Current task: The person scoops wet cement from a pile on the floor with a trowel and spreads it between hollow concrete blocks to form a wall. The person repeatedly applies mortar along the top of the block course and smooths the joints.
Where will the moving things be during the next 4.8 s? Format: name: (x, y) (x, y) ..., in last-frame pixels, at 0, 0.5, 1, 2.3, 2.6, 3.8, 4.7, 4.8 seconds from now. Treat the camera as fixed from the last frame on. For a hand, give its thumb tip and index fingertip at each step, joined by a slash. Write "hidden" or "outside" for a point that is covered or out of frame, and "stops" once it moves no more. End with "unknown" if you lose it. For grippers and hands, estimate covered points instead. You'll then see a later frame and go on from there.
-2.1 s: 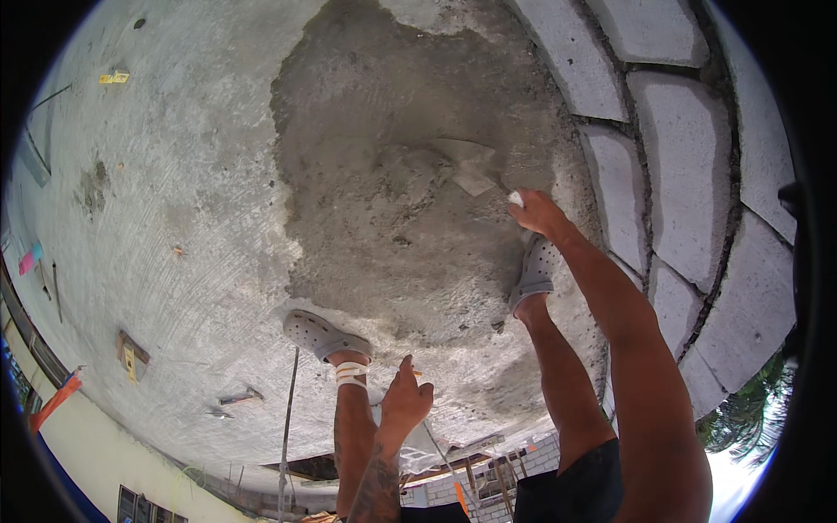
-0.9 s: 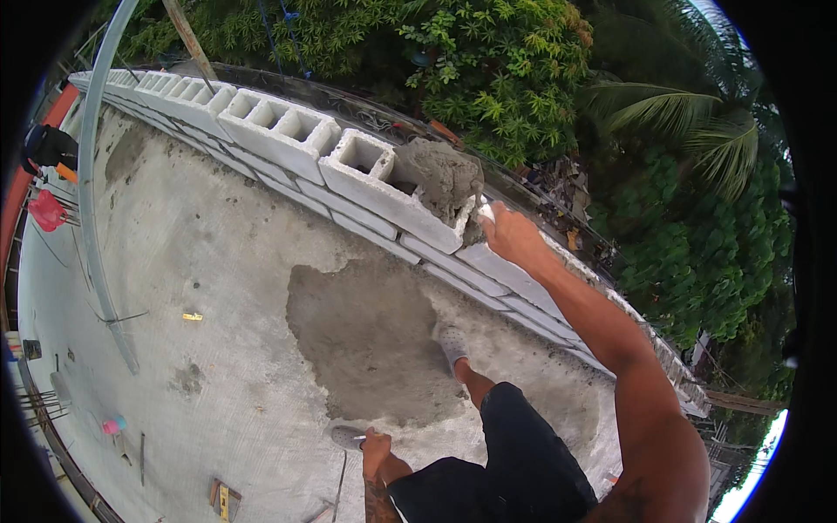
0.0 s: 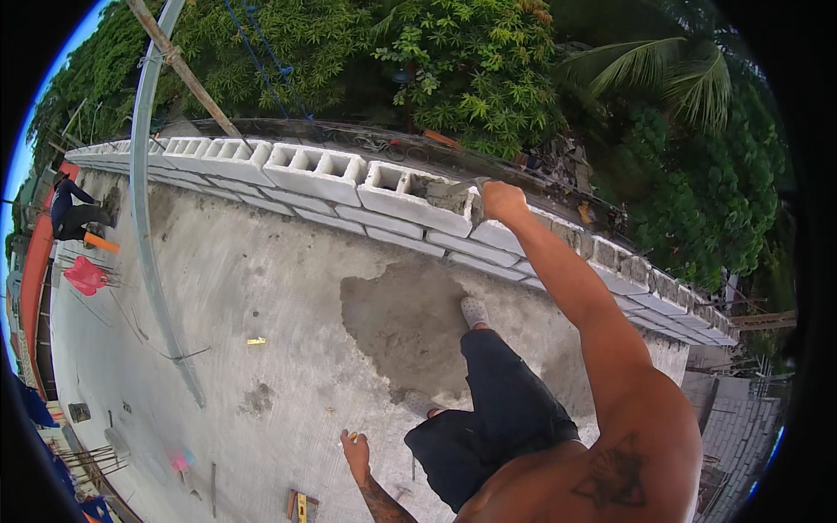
steel trowel with white handle: (475, 200) (495, 209) (450, 216) (477, 215) (451, 195) (424, 314) (389, 345) (410, 325)
cigarette: hidden hidden hidden hidden (385, 434) (447, 380) (434, 388) (432, 387)
left hand: (359, 435)/(343, 429) (371, 450)/(355, 450) (355, 439)/(338, 440) (382, 462)/(364, 462) (390, 433)/(372, 429) (455, 381)/(441, 376) (444, 388)/(429, 386) (444, 386)/(430, 384)
right hand: (490, 206)/(489, 201) (502, 223)/(501, 234) (434, 232)/(440, 239) (479, 238)/(479, 222) (457, 246)/(463, 241) (439, 310)/(442, 304) (408, 341)/(413, 337) (424, 326)/(430, 322)

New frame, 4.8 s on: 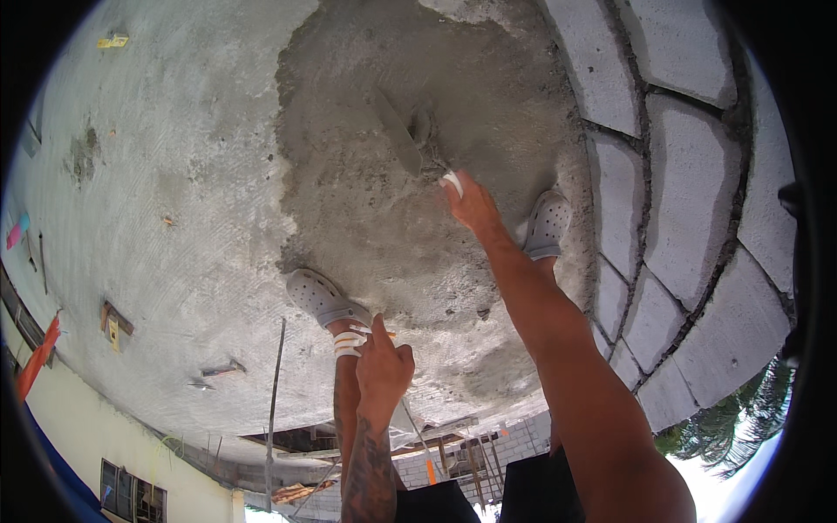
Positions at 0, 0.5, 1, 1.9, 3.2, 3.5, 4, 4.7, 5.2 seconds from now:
steel trowel with white handle: (416, 153) (435, 176) (482, 179) (424, 110) hidden hidden hidden hidden (794, 255)
cigarette: (375, 331) (392, 330) (399, 328) (394, 332) (186, 449) hidden hidden hidden hidden
left hand: (399, 350)/(375, 318) (415, 346)/(392, 313) (416, 345)/(398, 311) (410, 350)/(390, 313) (206, 474)/(166, 425) outside/(207, 502) (138, 490)/(143, 482) unknown
right hand: (443, 181)/(453, 178) (475, 183)/(480, 173) (522, 167)/(521, 151) (445, 127)/(453, 134) unknown

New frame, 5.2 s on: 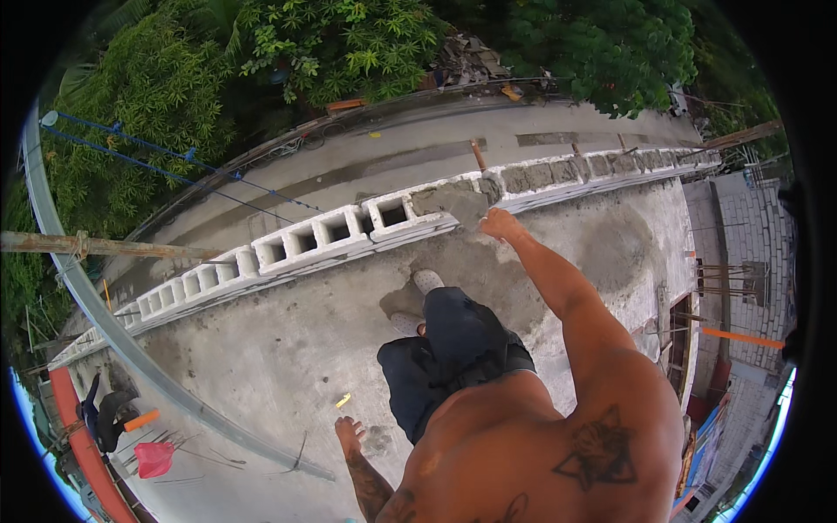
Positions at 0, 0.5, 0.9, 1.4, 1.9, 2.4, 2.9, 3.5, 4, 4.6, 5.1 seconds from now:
steel trowel with white handle: (468, 211) (471, 215) (366, 253) (503, 171) (417, 201) (515, 240) (522, 267) (411, 212) (534, 272) (580, 349) (612, 355)
cigarette: hidden hidden hidden hidden hidden (292, 313) (193, 487) (154, 507) outside (489, 221) hidden
left hand: (346, 417)/(349, 417) (351, 402)/(352, 404) (325, 398)/(312, 394) (319, 363)/(305, 358) (332, 384)/(326, 384) (310, 335)/(284, 296) outside/(163, 507) outside outside (495, 231)/(484, 213) (457, 271)/(456, 268)
right hand: (482, 223)/(489, 226) (475, 226)/(478, 234) (375, 271)/(378, 273) (498, 213)/(506, 200) (425, 237)/(431, 227) (504, 262)/(512, 270) (515, 289)/(518, 291) (420, 240)/(426, 230) (530, 297)/(533, 292) (564, 359)/(559, 363) (603, 357)/(597, 360)

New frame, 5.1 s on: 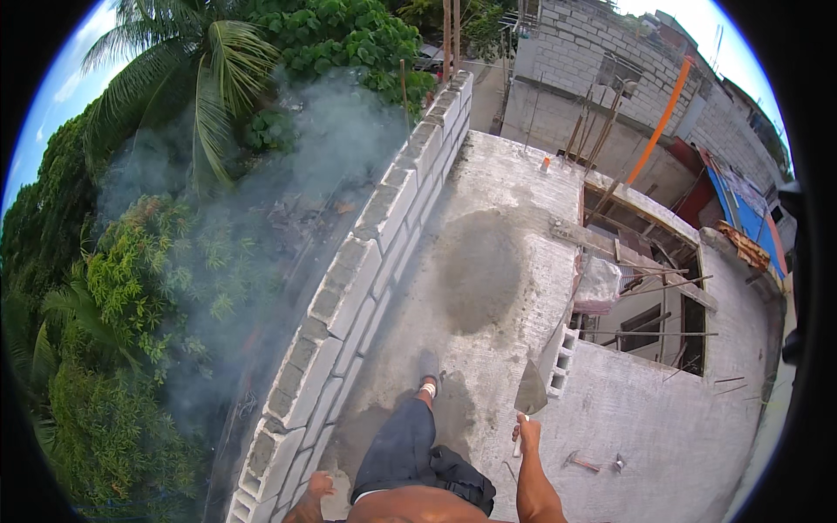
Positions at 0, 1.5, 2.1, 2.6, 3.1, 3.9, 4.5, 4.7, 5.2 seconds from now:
steel trowel with white handle: (528, 400) (572, 162) (534, 122) (499, 121) (464, 76) (462, 84) (506, 129) (494, 137) (472, 160)
cigarette: hidden (459, 208) (473, 165) (515, 146) (519, 167) (516, 154) (519, 166) (520, 175) (524, 175)
left hand: (330, 477)/(332, 472) (467, 210)/(462, 212) (485, 160)/(475, 170) (523, 142)/(512, 150) (527, 163)/(516, 170) (523, 150)/(512, 157) (524, 163)/(516, 169) (528, 172)/(519, 176) (531, 171)/(522, 175)
right hand: (518, 414)/(517, 421) (573, 171)/(573, 176) (541, 126)/(545, 130) (508, 122)/(514, 125) (474, 79)/(474, 85) (469, 83)/(473, 90) (511, 133)/(514, 135) (499, 144)/(501, 145) (474, 171)/(476, 172)

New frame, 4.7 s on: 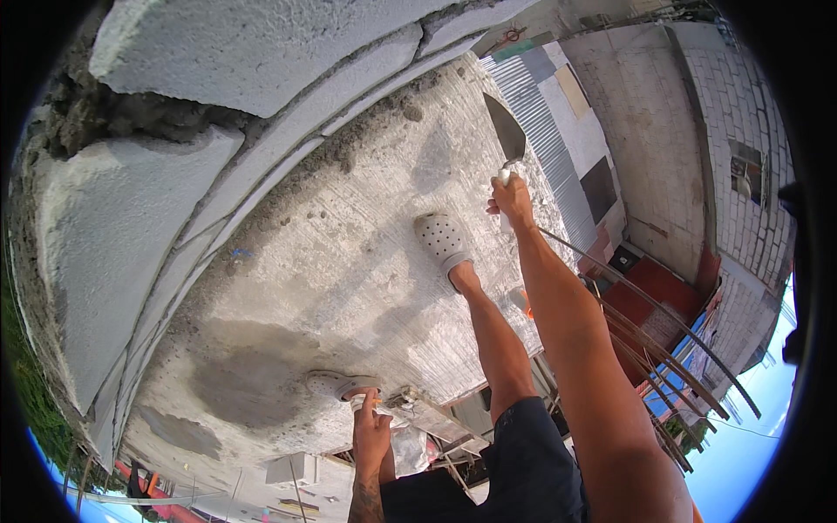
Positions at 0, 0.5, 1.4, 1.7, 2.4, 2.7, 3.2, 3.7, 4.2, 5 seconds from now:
steel trowel with white handle: (507, 144) (380, 163) (290, 229) (257, 294) (248, 308) (299, 224) (335, 217) (300, 235) (317, 225) (216, 304)
cigarette: (371, 399) (401, 380) (368, 396) (372, 399) (381, 404) (385, 407) (376, 402) (390, 400) (303, 415) (290, 447)
left hand: (388, 417)/(373, 393) (413, 399)/(398, 372) (390, 421)/(373, 400) (404, 424)/(395, 405) (395, 425)/(389, 414) (397, 426)/(390, 414) (394, 423)/(383, 404) (408, 424)/(397, 404) (321, 420)/(307, 408) (295, 451)/(287, 444)
right hand: (493, 177)/(496, 183) (361, 195)/(364, 200) (278, 260)/(287, 258) (261, 326)/(270, 321) (265, 337)/(271, 329) (290, 251)/(294, 252) (344, 266)/(348, 261) (286, 274)/(296, 268) (307, 246)/(308, 248) (216, 321)/(221, 313)

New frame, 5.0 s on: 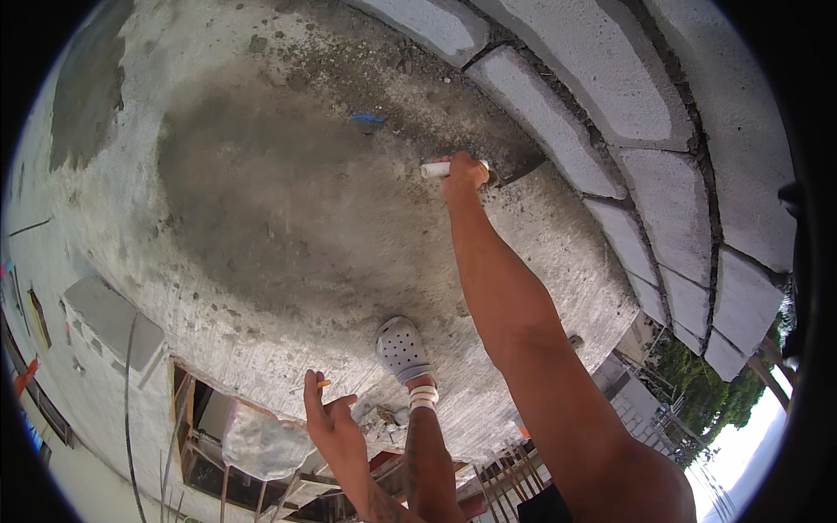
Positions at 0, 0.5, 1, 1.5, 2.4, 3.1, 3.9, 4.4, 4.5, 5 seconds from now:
steel trowel with white handle: (504, 169) (526, 211) (380, 159) (321, 171) (360, 143) (455, 287) (365, 254) (325, 339) (313, 325) (229, 187)
cigarette: (320, 384) (321, 373) (300, 377) (280, 387) (301, 407) (392, 380) (377, 381) (344, 395) stops
left hand: (339, 403)/(309, 371) (335, 394)/(310, 361) (318, 395)/(291, 366) (299, 404)/(270, 379) (312, 416)/(291, 401) (425, 395)/(393, 375) (409, 386)/(375, 369) (373, 399)/(338, 387) (375, 404)/(340, 391) (367, 403)/(334, 392)
right hand: (457, 155)/(458, 159) (470, 220)/(473, 224) (352, 211)/(366, 211) (291, 217)/(306, 216) (378, 205)/(394, 188) (461, 251)/(457, 242) (360, 219)/(358, 204) (326, 303)/(331, 283) (317, 290)/(321, 272) (245, 212)/(264, 192)

